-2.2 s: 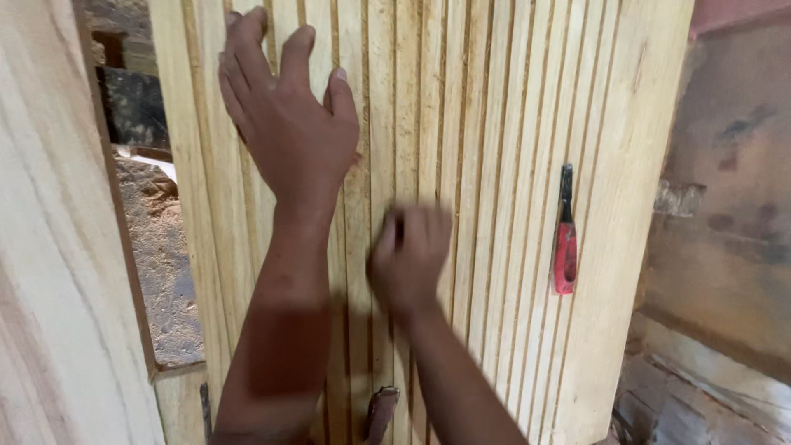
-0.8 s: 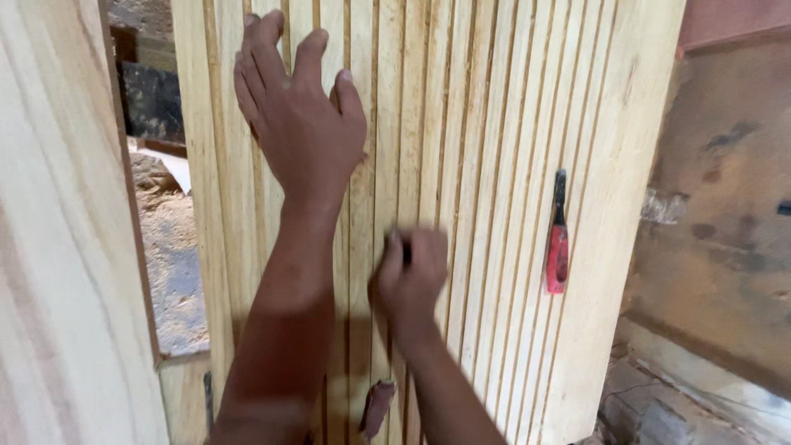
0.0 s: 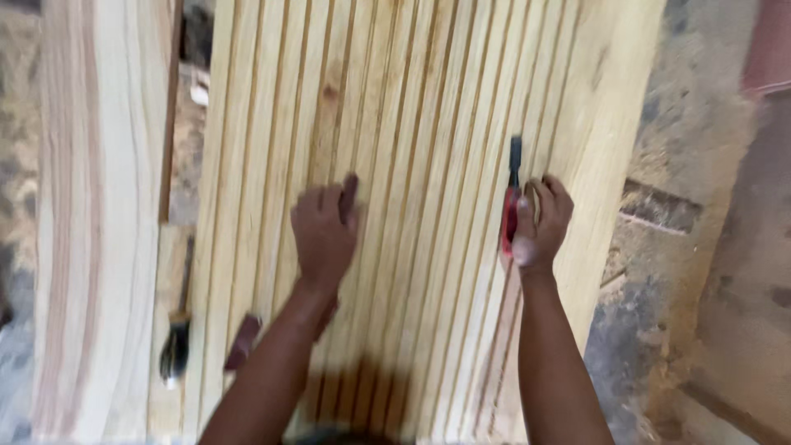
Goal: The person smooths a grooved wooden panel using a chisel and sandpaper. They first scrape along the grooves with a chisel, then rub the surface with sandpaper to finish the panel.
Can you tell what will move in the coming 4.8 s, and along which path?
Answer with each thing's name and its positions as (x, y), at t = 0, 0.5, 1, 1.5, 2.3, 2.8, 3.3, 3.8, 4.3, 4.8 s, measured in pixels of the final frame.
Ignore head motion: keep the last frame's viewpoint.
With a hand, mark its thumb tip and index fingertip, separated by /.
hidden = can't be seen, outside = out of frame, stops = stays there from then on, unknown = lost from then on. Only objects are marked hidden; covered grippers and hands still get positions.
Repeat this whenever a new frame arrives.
red-handled chisel: (512, 200) (512, 200) (512, 200) (512, 200) (512, 200) (512, 200) (489, 209) (375, 200) (402, 108) (390, 102)
folded dark red sandpaper: (349, 195) (348, 200) (354, 168) (352, 162) (350, 142) (341, 244) (347, 242) (342, 248) (336, 255) (336, 255)
left hand: (364, 206)/(343, 188) (350, 201)/(343, 200) (351, 171)/(349, 164) (347, 167)/(349, 157) (342, 143)/(346, 133) (344, 247)/(330, 249) (373, 245)/(364, 224) (381, 204)/(395, 206) (303, 158)/(307, 160) (311, 153)/(309, 154)
right hand: (527, 200)/(536, 185) (526, 198)/(532, 191) (524, 199)/(534, 191) (523, 200)/(532, 192) (520, 201)/(529, 193) (519, 200)/(531, 193) (483, 225)/(501, 214) (409, 254)/(414, 212) (469, 124)/(412, 126) (459, 117)/(399, 119)

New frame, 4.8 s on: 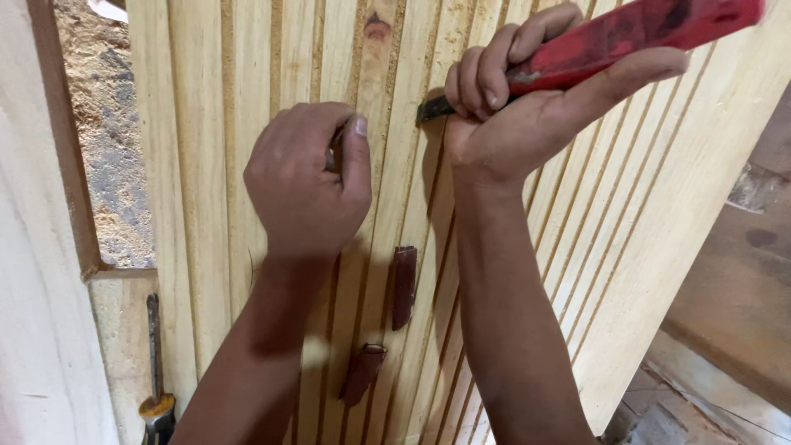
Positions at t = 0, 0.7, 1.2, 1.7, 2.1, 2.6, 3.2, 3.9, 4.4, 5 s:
red-handled chisel: (581, 59) (572, 63) (560, 131) (584, 98) (560, 138) (554, 169) (576, 163) (567, 161) (550, 174) (590, 170)
right hand: (683, 97)/(525, 74) (669, 117)/(512, 80) (631, 189)/(502, 126) (648, 172)/(518, 100) (626, 208)/(499, 138) (603, 238)/(491, 170) (629, 236)/(520, 156) (607, 237)/(506, 147) (559, 247)/(478, 140) (634, 240)/(517, 156)

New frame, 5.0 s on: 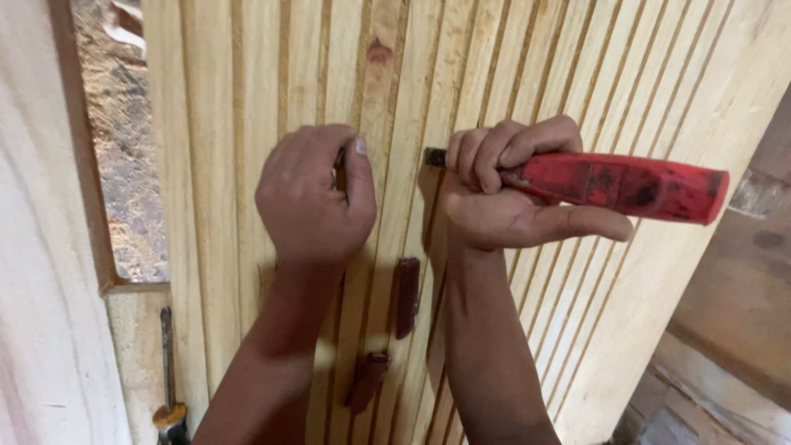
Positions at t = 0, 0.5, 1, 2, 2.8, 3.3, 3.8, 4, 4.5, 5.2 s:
red-handled chisel: (575, 179) (558, 188) (529, 225) (544, 212) (564, 179) (561, 180) (547, 194) (549, 200) (566, 200) (537, 204)
right hand: (623, 244)/(511, 165) (596, 253)/(497, 169) (535, 299)/(471, 180) (556, 282)/(486, 180) (602, 245)/(501, 160) (599, 240)/(493, 157) (578, 252)/(482, 174) (588, 255)/(490, 186) (612, 259)/(512, 182) (556, 266)/(476, 173)

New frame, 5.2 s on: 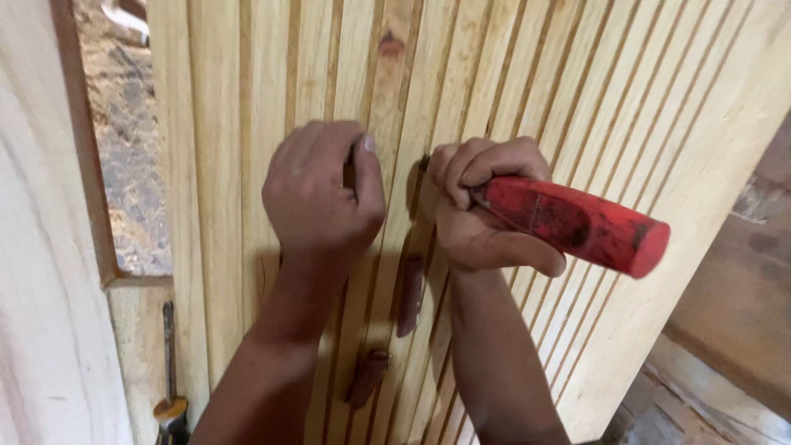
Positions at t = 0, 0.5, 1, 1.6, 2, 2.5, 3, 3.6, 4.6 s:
red-handled chisel: (544, 210) (643, 137) (575, 158) stops
folded dark red sandpaper: (410, 295) (410, 295) (410, 295) (408, 268) (406, 199) (412, 163) (408, 173) (401, 178) (430, 92)
left hand: (362, 139)/(359, 142) (368, 139)/(367, 134) (373, 142)/(373, 116) (320, 153)/(272, 78) (315, 147)/(267, 64) (311, 138)/(256, 54) (311, 139)/(257, 53) (311, 136)/(253, 49) (311, 140)/(259, 57)
right hand: (563, 275)/(484, 177) (618, 146)/(631, 148) (406, 254)/(439, 236) (399, 238)/(405, 235) (404, 164)/(405, 161) (402, 161)/(401, 158) (399, 167)/(399, 167) (394, 170)/(394, 168) (423, 88)/(423, 104)

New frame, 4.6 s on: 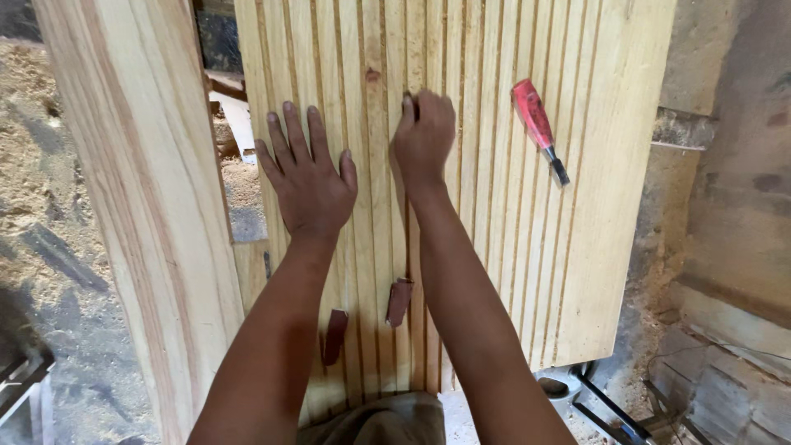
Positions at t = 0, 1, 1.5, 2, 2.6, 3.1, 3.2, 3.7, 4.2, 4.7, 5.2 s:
folded dark red sandpaper: (412, 106) (410, 82) (408, 98) (418, 258) hidden hidden hidden (389, 267) (392, 158) (422, 338) (419, 274)
left hand: (345, 153)/(309, 110) (346, 153)/(307, 110) (343, 152)/(305, 107) (352, 151)/(316, 107) (271, 204)/(233, 182) (255, 223)/(214, 212) (249, 224)/(206, 215) (339, 180)/(304, 144) (358, 200)/(333, 156) stops
right hand: (409, 106)/(412, 116) (405, 79)/(405, 87) (403, 93)/(404, 102) (411, 246)/(412, 245) (232, 329)/(232, 319) (339, 302)/(340, 296) (347, 297)/(348, 292) (391, 269)/(392, 265) (390, 160)/(390, 160) (416, 333)/(416, 333) (416, 263)/(417, 268)

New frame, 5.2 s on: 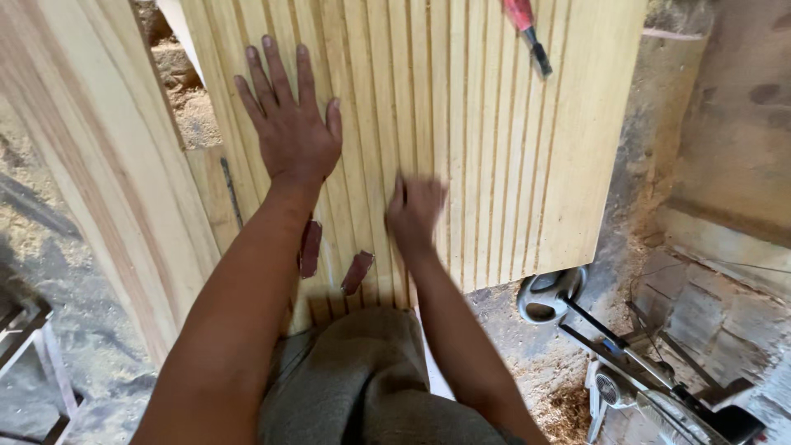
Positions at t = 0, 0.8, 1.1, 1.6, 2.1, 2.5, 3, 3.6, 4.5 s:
folded dark red sandpaper: (403, 190) (398, 221) (388, 127) (394, 162) (398, 178) (395, 149) (391, 136) (406, 216) (393, 66)
right hand: (399, 180)/(401, 185) (389, 199)/(390, 198) (385, 128)/(384, 129) (384, 145)/(386, 148) (391, 168)/(392, 164) (388, 140)/(389, 141) (386, 144)/(387, 143) (401, 206)/(402, 211) (387, 65)/(391, 67)

